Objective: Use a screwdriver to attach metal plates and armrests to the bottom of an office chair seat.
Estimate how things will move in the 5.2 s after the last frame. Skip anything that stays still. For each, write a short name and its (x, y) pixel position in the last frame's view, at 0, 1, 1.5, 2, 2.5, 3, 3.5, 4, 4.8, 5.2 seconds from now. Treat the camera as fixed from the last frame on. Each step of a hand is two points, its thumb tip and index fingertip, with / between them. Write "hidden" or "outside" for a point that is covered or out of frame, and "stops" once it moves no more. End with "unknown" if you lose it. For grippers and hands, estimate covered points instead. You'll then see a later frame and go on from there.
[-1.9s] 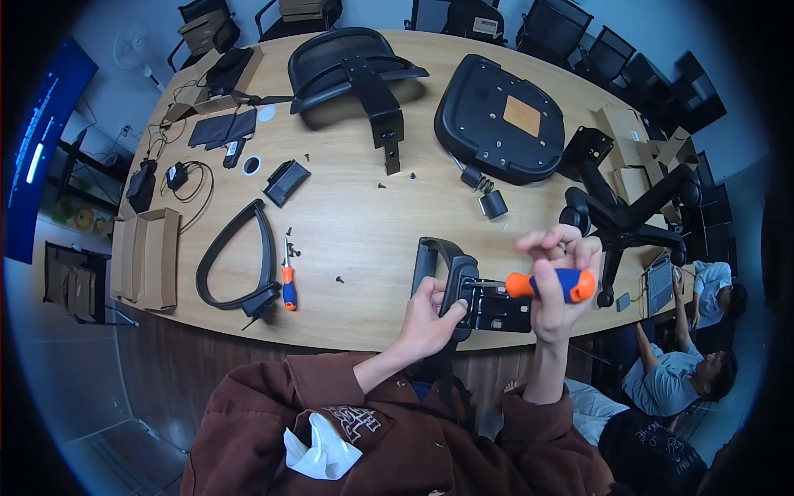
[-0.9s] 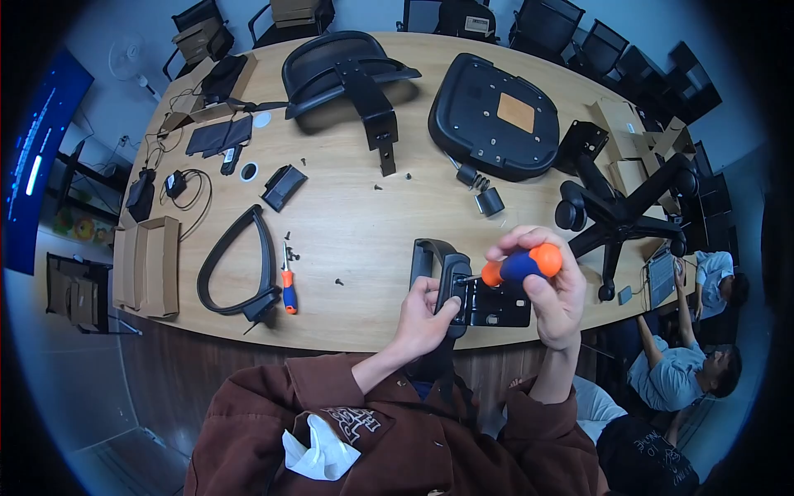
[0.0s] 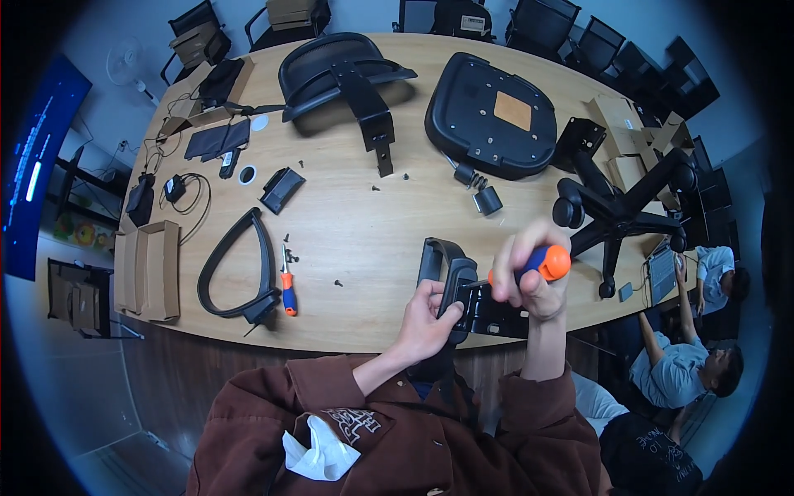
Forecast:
orange and blue screwdriver: (531, 264) (530, 276) (540, 262) (592, 295) (522, 307) (518, 313) (521, 320) (509, 293) (602, 284) (393, 280)
black armrest with metal plate: (462, 295) (454, 291) (447, 288) (437, 284) (440, 292) (440, 294) (441, 295) (437, 286) (417, 278) (318, 263)
left hand: (460, 304)/(451, 291) (462, 302)/(442, 289) (427, 281)/(436, 267) (447, 295)/(426, 270) (452, 305)/(431, 283) unknown
right hand: (521, 277)/(519, 260) (517, 236)/(516, 258) (514, 245)/(527, 244) (626, 272)/(593, 284) (585, 317)/(530, 324) (571, 338)/(528, 337) (532, 356)/(511, 345) (567, 282)/(513, 300) (626, 260)/(599, 261) (386, 285)/(391, 274)

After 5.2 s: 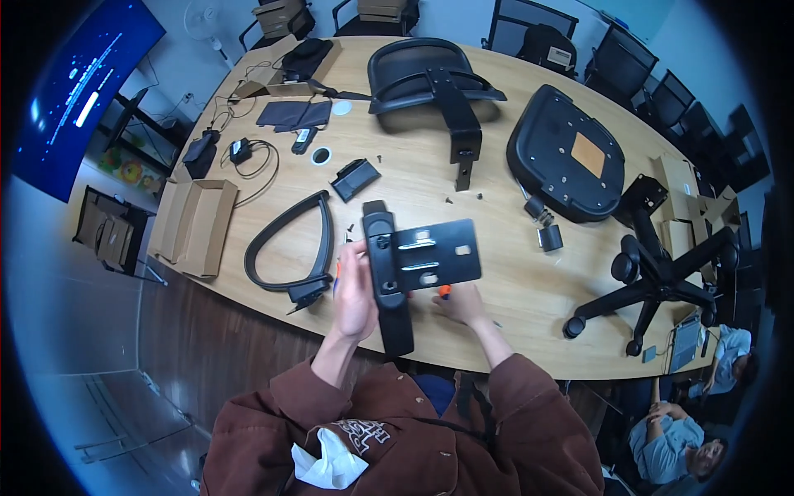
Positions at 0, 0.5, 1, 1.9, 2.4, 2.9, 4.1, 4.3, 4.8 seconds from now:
orange and blue screwdriver: (445, 293) (451, 301) (466, 299) (489, 296) (482, 203) (507, 204) (518, 315) (517, 309) (522, 319)
black armrest with metal plate: (392, 263) (358, 273) (372, 278) (414, 289) (405, 291) (423, 288) (446, 296) stops
left hand: (343, 248)/(380, 244) (297, 266)/(338, 258) (323, 264)/(364, 257) (378, 275)/(398, 279) (369, 281)/(388, 283) (383, 278)/(411, 274) (421, 274)/(436, 281) stops
right hand: (437, 296)/(445, 286) (396, 287)/(400, 278) (422, 280)/(426, 276) (441, 269)/(442, 268) (474, 201)/(486, 193) (491, 198)/(499, 205) (532, 277)/(512, 285) (542, 278)/(515, 277) (539, 289)/(524, 282)

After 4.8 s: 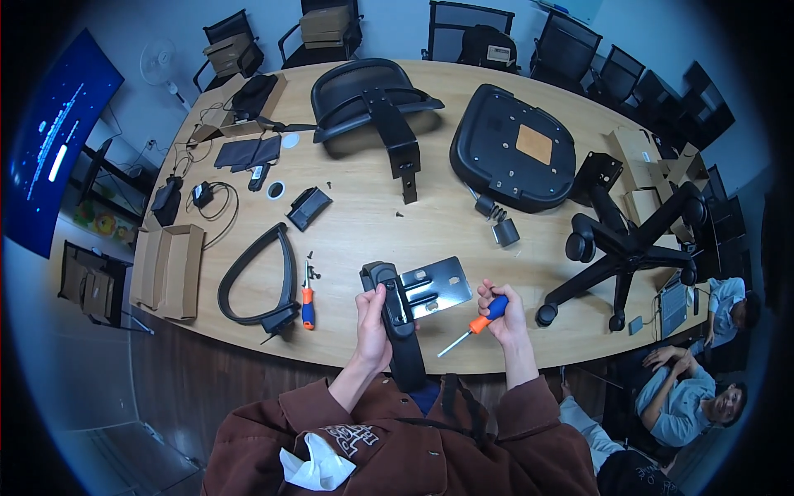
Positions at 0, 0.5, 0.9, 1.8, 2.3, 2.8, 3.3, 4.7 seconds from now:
orange and blue screwdriver: (486, 317) (491, 320) (516, 308) (440, 315) (444, 317) (450, 343) (461, 343) (467, 341)
black armrest with metal plate: (401, 304) (406, 303) (409, 302) (411, 302) (413, 299) (418, 296) (434, 296) (437, 303)
left hand: (376, 286)/(386, 292) (382, 284)/(395, 290) (382, 286)/(393, 293) (390, 285)/(399, 291) (392, 286)/(401, 292) (399, 283)/(405, 289) (425, 291)/(421, 294) (428, 292)/(424, 295)
right hand: (498, 285)/(482, 281) (490, 283)/(481, 289) (499, 289)/(497, 278) (424, 307)/(425, 284) (422, 310)/(430, 303) (426, 326)/(435, 323) (438, 329)/(449, 329) (442, 338)/(447, 322)

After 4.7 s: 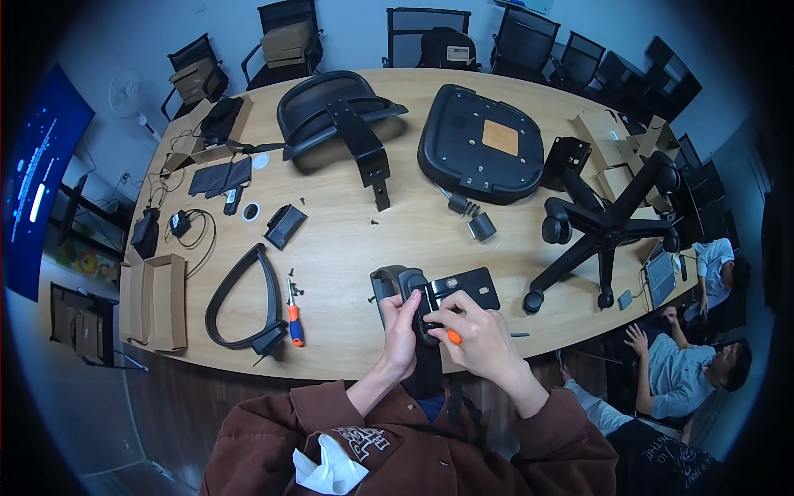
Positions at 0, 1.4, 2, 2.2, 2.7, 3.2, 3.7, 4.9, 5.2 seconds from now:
orange and blue screwdriver: (457, 336) (530, 325) (483, 313) (458, 301) (470, 306) (491, 331) (500, 344) (506, 340) (507, 333)
black armrest with metal plate: (422, 303) (425, 308) (426, 307) (424, 303) (425, 304) (429, 305) (435, 309) (441, 311) (441, 310)
left hand: (411, 293)/(408, 297) (412, 295)/(408, 301) (419, 295)/(412, 300) (418, 295)/(412, 300) (415, 289)/(410, 295) (420, 292)/(415, 296) (432, 297)/(423, 299) (438, 298)/(429, 299) (438, 297)/(429, 299)
right hand: (431, 336)/(435, 319) (609, 291)/(570, 318) (503, 296)/(486, 310) (475, 306)/(452, 288) (445, 330)/(469, 273) (504, 349)/(522, 305) (507, 359)/(541, 323) (494, 361)/(526, 317) (555, 374)/(541, 310)

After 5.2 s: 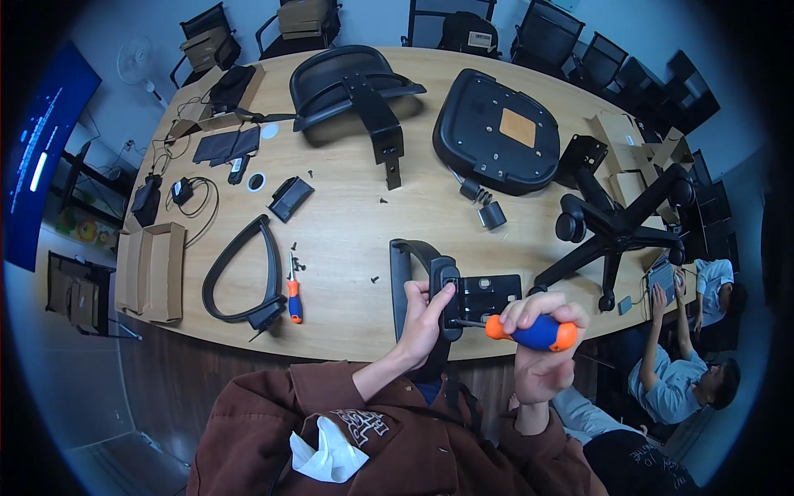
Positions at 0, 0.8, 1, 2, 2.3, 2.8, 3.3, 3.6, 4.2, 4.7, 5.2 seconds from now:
orange and blue screwdriver: (524, 330) (530, 332) (525, 330) (515, 337) (532, 337) (518, 332) (514, 335) (512, 333) (517, 337) (524, 328) (508, 321)
right hand: (569, 377)/(558, 309) (563, 369)/(563, 319) (580, 373)/(556, 323) (508, 361)/(544, 318) (548, 376)/(565, 315) (512, 351)/(549, 307) (503, 355)/(545, 314) (562, 374)/(552, 288) (524, 396)/(541, 299) (516, 350)/(557, 302) (511, 339)/(537, 304)

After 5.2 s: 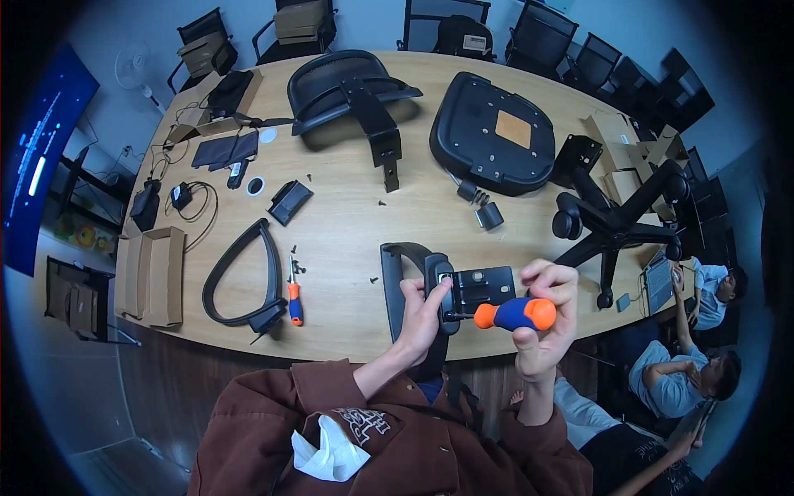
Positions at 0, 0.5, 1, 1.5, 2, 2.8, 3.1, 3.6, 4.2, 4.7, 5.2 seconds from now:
orange and blue screwdriver: (509, 315) (509, 316) (517, 319) (514, 320) (510, 309) (517, 311) (522, 309) (512, 315) (522, 335) (511, 332) (512, 334)
right hand: (512, 331)/(536, 297) (549, 344)/(533, 282) (518, 345)/(548, 292) (516, 333)/(550, 299) (524, 331)/(539, 290) (531, 317)/(554, 283) (564, 346)/(557, 277) (509, 334)/(539, 303) (545, 365)/(529, 337) (554, 313)/(532, 349) (564, 313)/(525, 335)

